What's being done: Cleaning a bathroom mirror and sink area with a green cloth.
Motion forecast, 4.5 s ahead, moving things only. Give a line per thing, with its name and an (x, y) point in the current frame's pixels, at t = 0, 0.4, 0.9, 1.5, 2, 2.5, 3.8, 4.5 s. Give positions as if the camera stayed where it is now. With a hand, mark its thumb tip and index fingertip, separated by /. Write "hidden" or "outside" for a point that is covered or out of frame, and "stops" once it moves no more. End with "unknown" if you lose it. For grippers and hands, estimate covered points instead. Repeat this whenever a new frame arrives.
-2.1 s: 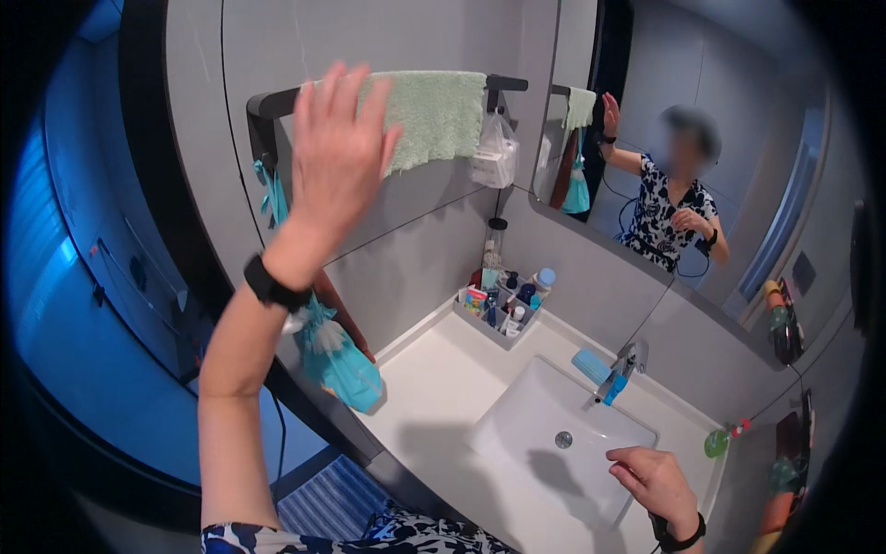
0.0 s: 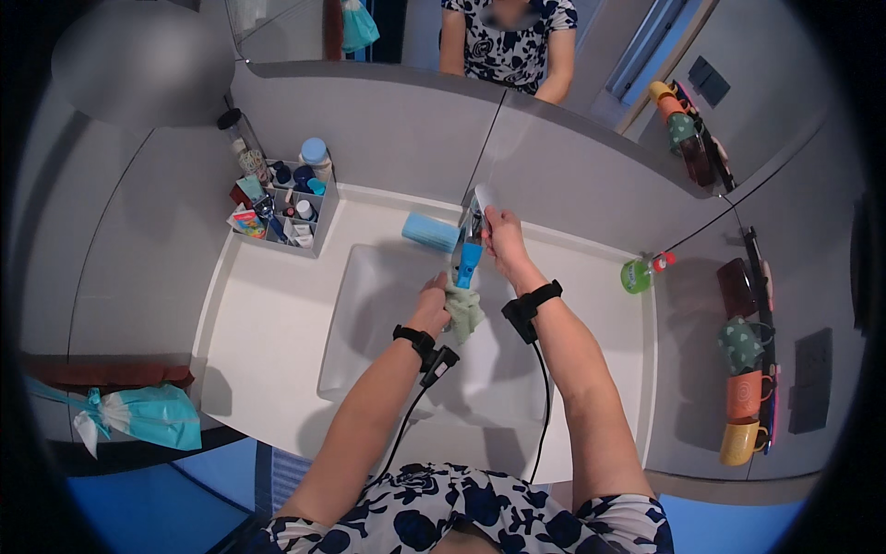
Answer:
green cloth: (464, 310) (472, 313) (466, 313) (452, 307) (451, 311) (474, 307) (448, 298) hidden
left hand: (447, 272)/(451, 273) (444, 274)/(458, 279) (446, 276)/(463, 281) (433, 280)/(445, 282) (441, 285)/(443, 284) (447, 277)/(460, 279) (451, 287)/(463, 286) (471, 296)/(467, 289)
right hand: (491, 206)/(491, 218) (487, 201)/(489, 215) (492, 206)/(492, 220) (464, 292)/(453, 296) (505, 242)/(495, 243) (490, 202)/(490, 212) (454, 290)/(450, 286) (470, 284)/(460, 287)

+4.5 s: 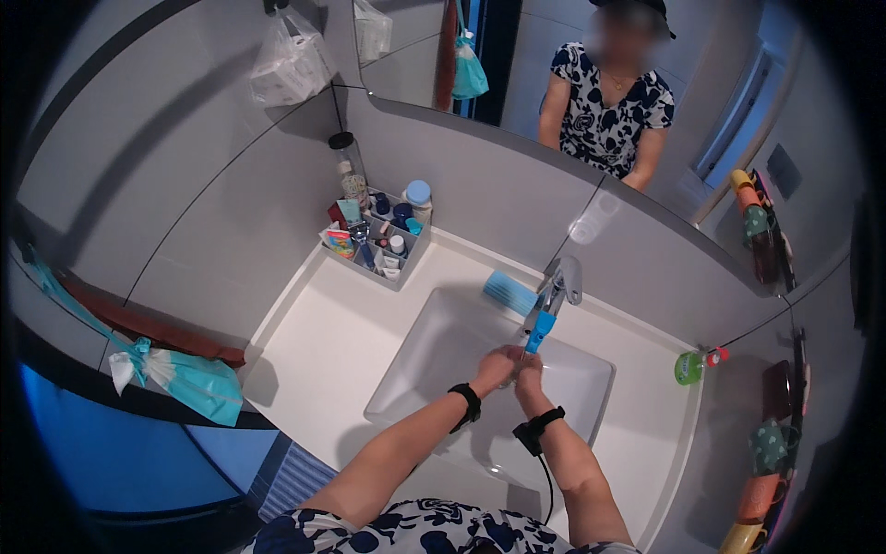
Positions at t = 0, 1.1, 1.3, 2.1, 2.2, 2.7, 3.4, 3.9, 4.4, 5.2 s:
green cloth: hidden (510, 367) (497, 367) (497, 368) (511, 368) (478, 343) (499, 362) (507, 366) (506, 368) (494, 367)
left hand: (529, 360)/(526, 352) (504, 350)/(505, 353) (487, 345)/(491, 343) (503, 353)/(514, 358) (510, 351)/(522, 357) (493, 342)/(502, 343) (499, 330)/(513, 340) (512, 351)/(507, 345) (496, 353)/(500, 345) (493, 336)/(484, 333)
right hand: (531, 348)/(520, 350) (518, 345)/(507, 343) (513, 355)/(507, 355) (499, 350)/(505, 345) (501, 355)/(502, 348) (475, 349)/(484, 337) (500, 352)/(495, 347) (525, 352)/(515, 351) (526, 364)/(526, 352) (516, 359)/(515, 358)

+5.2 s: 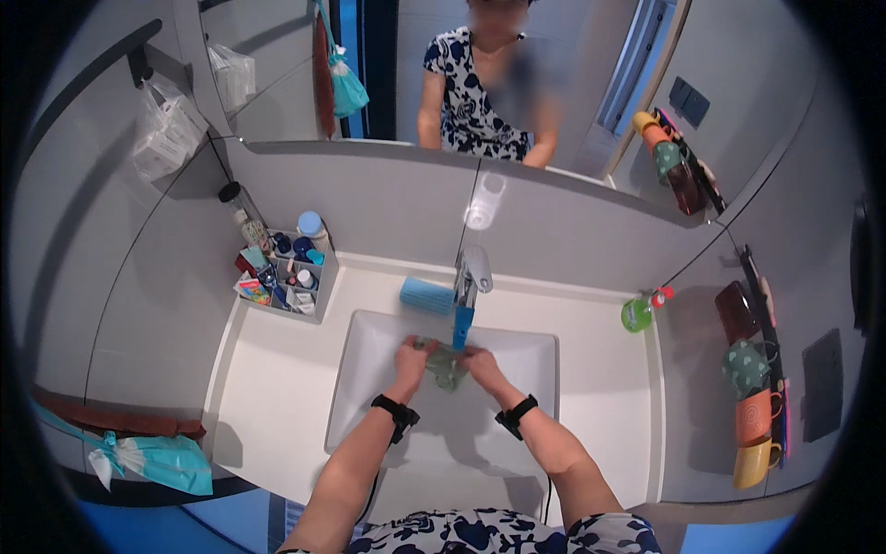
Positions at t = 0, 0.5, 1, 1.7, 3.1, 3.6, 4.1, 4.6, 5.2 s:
green cloth: (442, 363) (437, 364) (458, 358) hidden (464, 376) (447, 345) (423, 353) (424, 356) (458, 372)
left hand: (431, 333)/(423, 332) (425, 339)/(436, 340) (444, 337)/(456, 341) (460, 368)/(453, 357) (469, 378)/(468, 372) (436, 336)/(433, 334) (423, 347)/(420, 346) (425, 350)/(423, 349) (467, 375)/(455, 364)
right hand: (460, 349)/(460, 349) (443, 346)/(437, 345) (470, 334)/(458, 335) (444, 343)/(451, 357) (475, 362)/(467, 361) (473, 361)/(474, 350) (464, 385)/(457, 371) (461, 386)/(456, 373) (469, 360)/(461, 369)

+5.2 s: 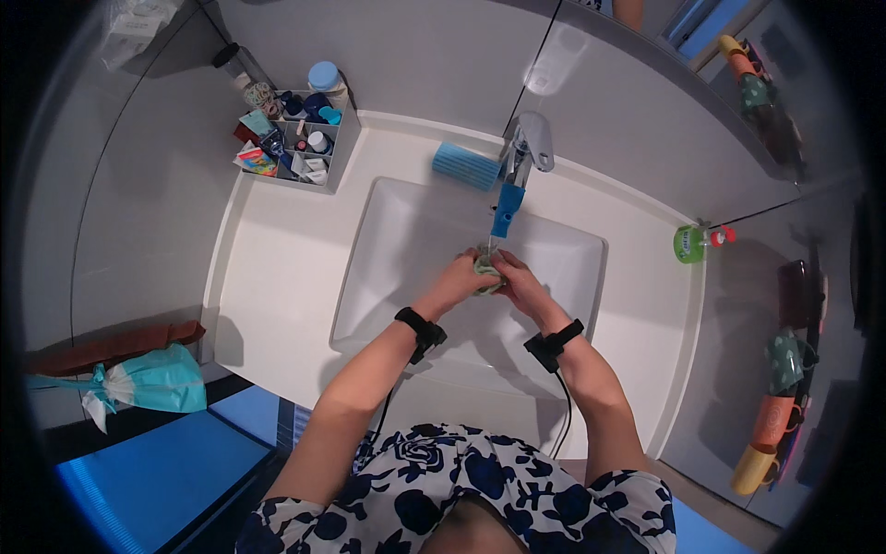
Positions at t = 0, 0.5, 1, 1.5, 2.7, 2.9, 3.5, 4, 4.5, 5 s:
green cloth: (486, 270) (488, 271) (470, 273) (432, 270) (415, 281) (420, 279) (453, 289) (458, 295) stops
left hand: (495, 276)/(483, 260) (453, 271)/(450, 272) (416, 246)/(416, 254) (421, 254)/(418, 254) (406, 260)/(399, 266) (412, 262)/(404, 264) (453, 277)/(455, 270) (414, 296)/(411, 279) stops
right hand: (500, 258)/(489, 267) (522, 256)/(519, 257) (525, 299)/(526, 300) (545, 236)/(544, 217) (551, 174)/(553, 157) (540, 188)/(552, 148) (534, 200)/(540, 164) (541, 197)/(541, 163) (544, 196)/(539, 181) (510, 287)/(511, 285)

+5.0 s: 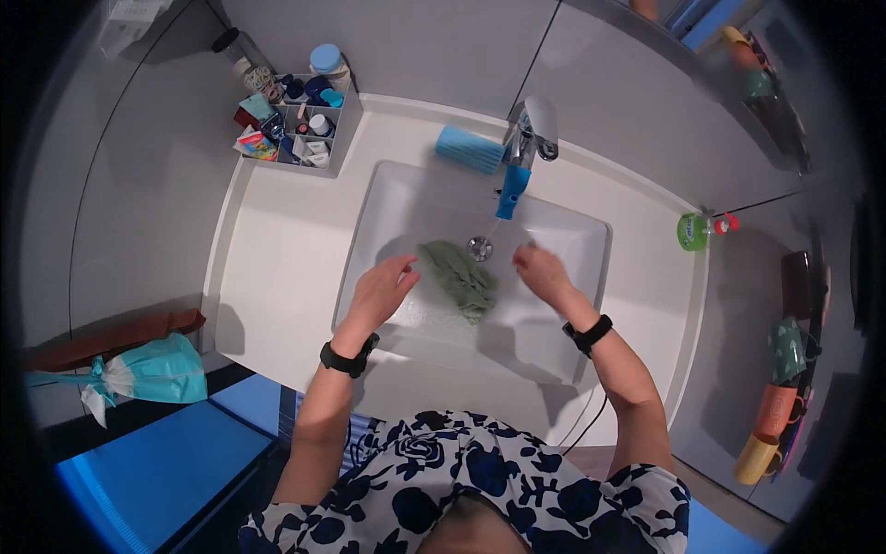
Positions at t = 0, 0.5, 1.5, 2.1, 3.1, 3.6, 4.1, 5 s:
green cloth: (460, 278) (453, 297) (488, 263) (481, 298) (484, 299) (499, 307) (475, 298) (503, 334)
left hand: (419, 275)/(415, 258) (453, 295)/(453, 280) (476, 239)/(476, 236) (480, 258)/(505, 256) (479, 313)/(477, 315) (509, 312)/(499, 303) (476, 296)/(469, 285) (480, 264)/(473, 241)
right hand: (515, 273)/(516, 271) (473, 292)/(472, 278) (501, 236)/(482, 236) (488, 238)/(480, 237) (485, 323)/(461, 281) (503, 287)/(505, 279) (475, 294)/(472, 282) (514, 324)/(521, 295)

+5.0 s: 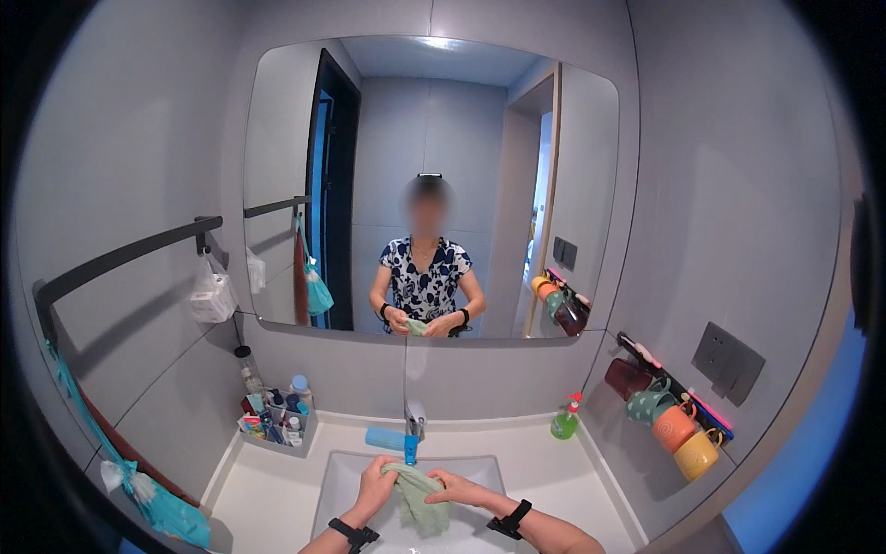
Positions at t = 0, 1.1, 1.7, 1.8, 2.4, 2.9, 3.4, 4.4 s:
green cloth: (419, 499) (432, 498) (424, 450) (435, 457) (457, 475) (548, 324) (553, 224) (610, 190)
left hand: (397, 469)/(392, 463) (400, 481)/(398, 491) (416, 430)/(431, 436) (431, 435)/(449, 440) (462, 456)/(454, 443) (382, 518)/(374, 503) (318, 533)/(316, 527) (298, 503)/(296, 499)
right hand: (427, 496)/(429, 486) (454, 466)/(448, 468) (453, 456)/(430, 458) (455, 453)/(427, 454) (467, 459)/(444, 455) (581, 309)/(588, 300) (488, 212)/(506, 201) (605, 169)/(607, 170)

